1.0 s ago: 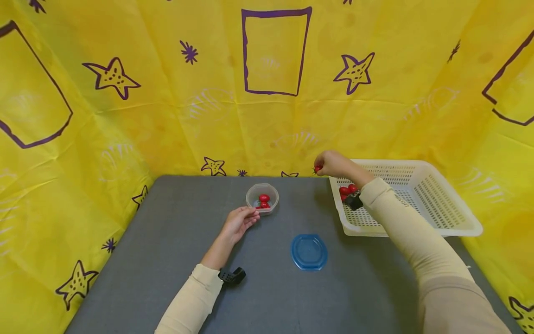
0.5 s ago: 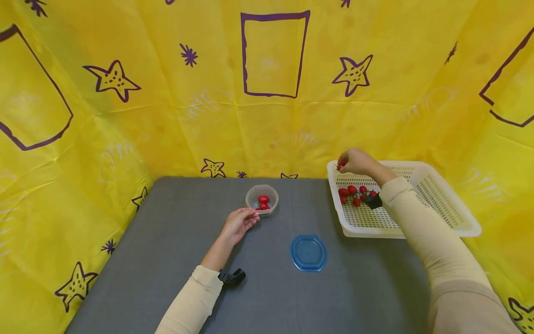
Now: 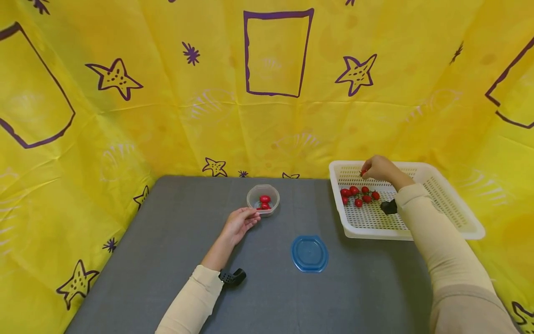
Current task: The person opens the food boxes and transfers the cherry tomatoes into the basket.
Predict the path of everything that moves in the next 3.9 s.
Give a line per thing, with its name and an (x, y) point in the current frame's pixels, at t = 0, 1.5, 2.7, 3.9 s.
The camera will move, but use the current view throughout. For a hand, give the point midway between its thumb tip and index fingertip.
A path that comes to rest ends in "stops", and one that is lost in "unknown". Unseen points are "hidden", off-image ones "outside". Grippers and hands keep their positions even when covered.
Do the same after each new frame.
red cherry tomato: (363, 173) (380, 206) hidden (380, 206)
right hand: (362, 177) (380, 204) (326, 172) (264, 189)

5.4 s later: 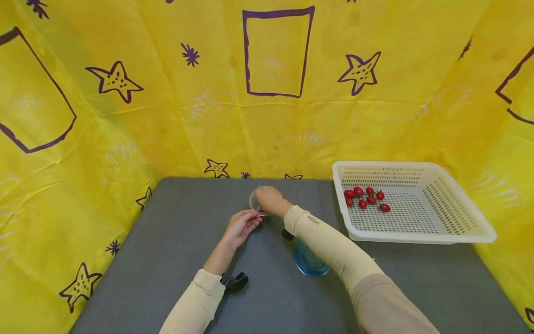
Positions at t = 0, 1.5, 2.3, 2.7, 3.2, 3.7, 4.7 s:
large red cherry tomato: hidden (268, 185) (287, 177) (303, 170) (326, 162) (345, 159) (379, 167)
right hand: (256, 205) (263, 191) (281, 183) (295, 176) (320, 167) (340, 164) (375, 173)

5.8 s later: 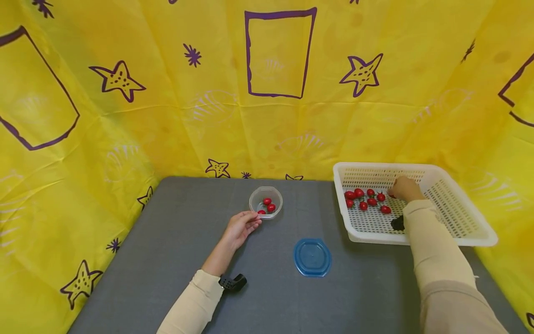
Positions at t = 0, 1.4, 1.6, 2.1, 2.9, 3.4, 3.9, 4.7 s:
right hand: (393, 194) (365, 167) (349, 163) (307, 167) (265, 188) (259, 206) (258, 211) (254, 213)

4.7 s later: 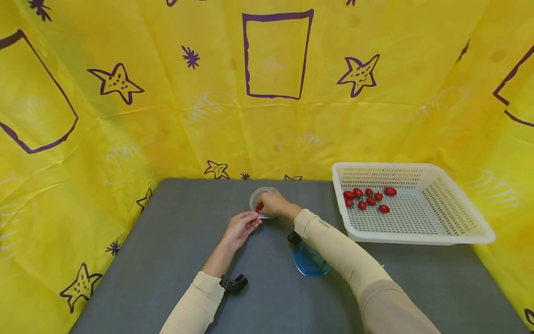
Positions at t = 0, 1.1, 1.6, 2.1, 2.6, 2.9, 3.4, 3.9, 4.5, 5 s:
red cherry tomato: (259, 207) (267, 193) (289, 175) (316, 167) (342, 161) (358, 165) (375, 174) (385, 190) (385, 201) (387, 202)
right hand: (254, 213) (263, 196) (286, 179) (312, 170) (340, 165) (355, 168) (373, 178) (385, 194) (386, 201) (377, 187)

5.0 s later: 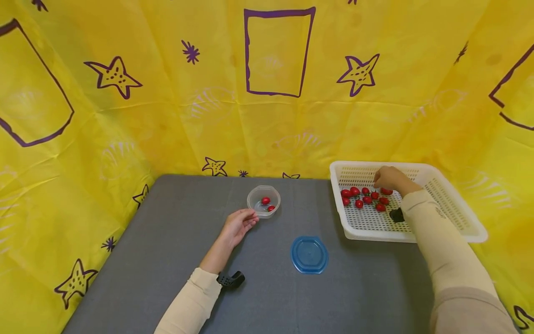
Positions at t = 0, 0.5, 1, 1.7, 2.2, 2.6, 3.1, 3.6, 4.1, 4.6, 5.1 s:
right hand: (374, 186) (342, 173) (308, 171) (272, 186) (260, 196) (260, 203) (258, 205) stops

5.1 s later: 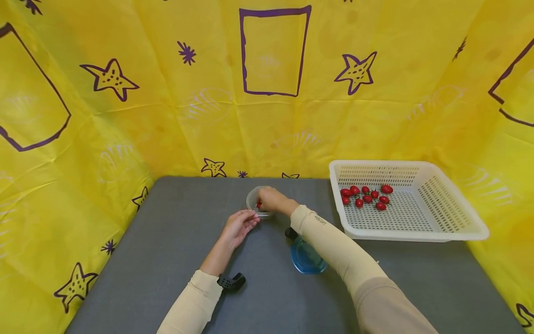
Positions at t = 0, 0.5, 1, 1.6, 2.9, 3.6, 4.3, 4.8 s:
red cherry tomato with stem: (259, 203) (267, 187) (297, 167) (340, 161) hidden (391, 197) (390, 196) hidden
right hand: (256, 207) (262, 192) (292, 171) (337, 163) unknown

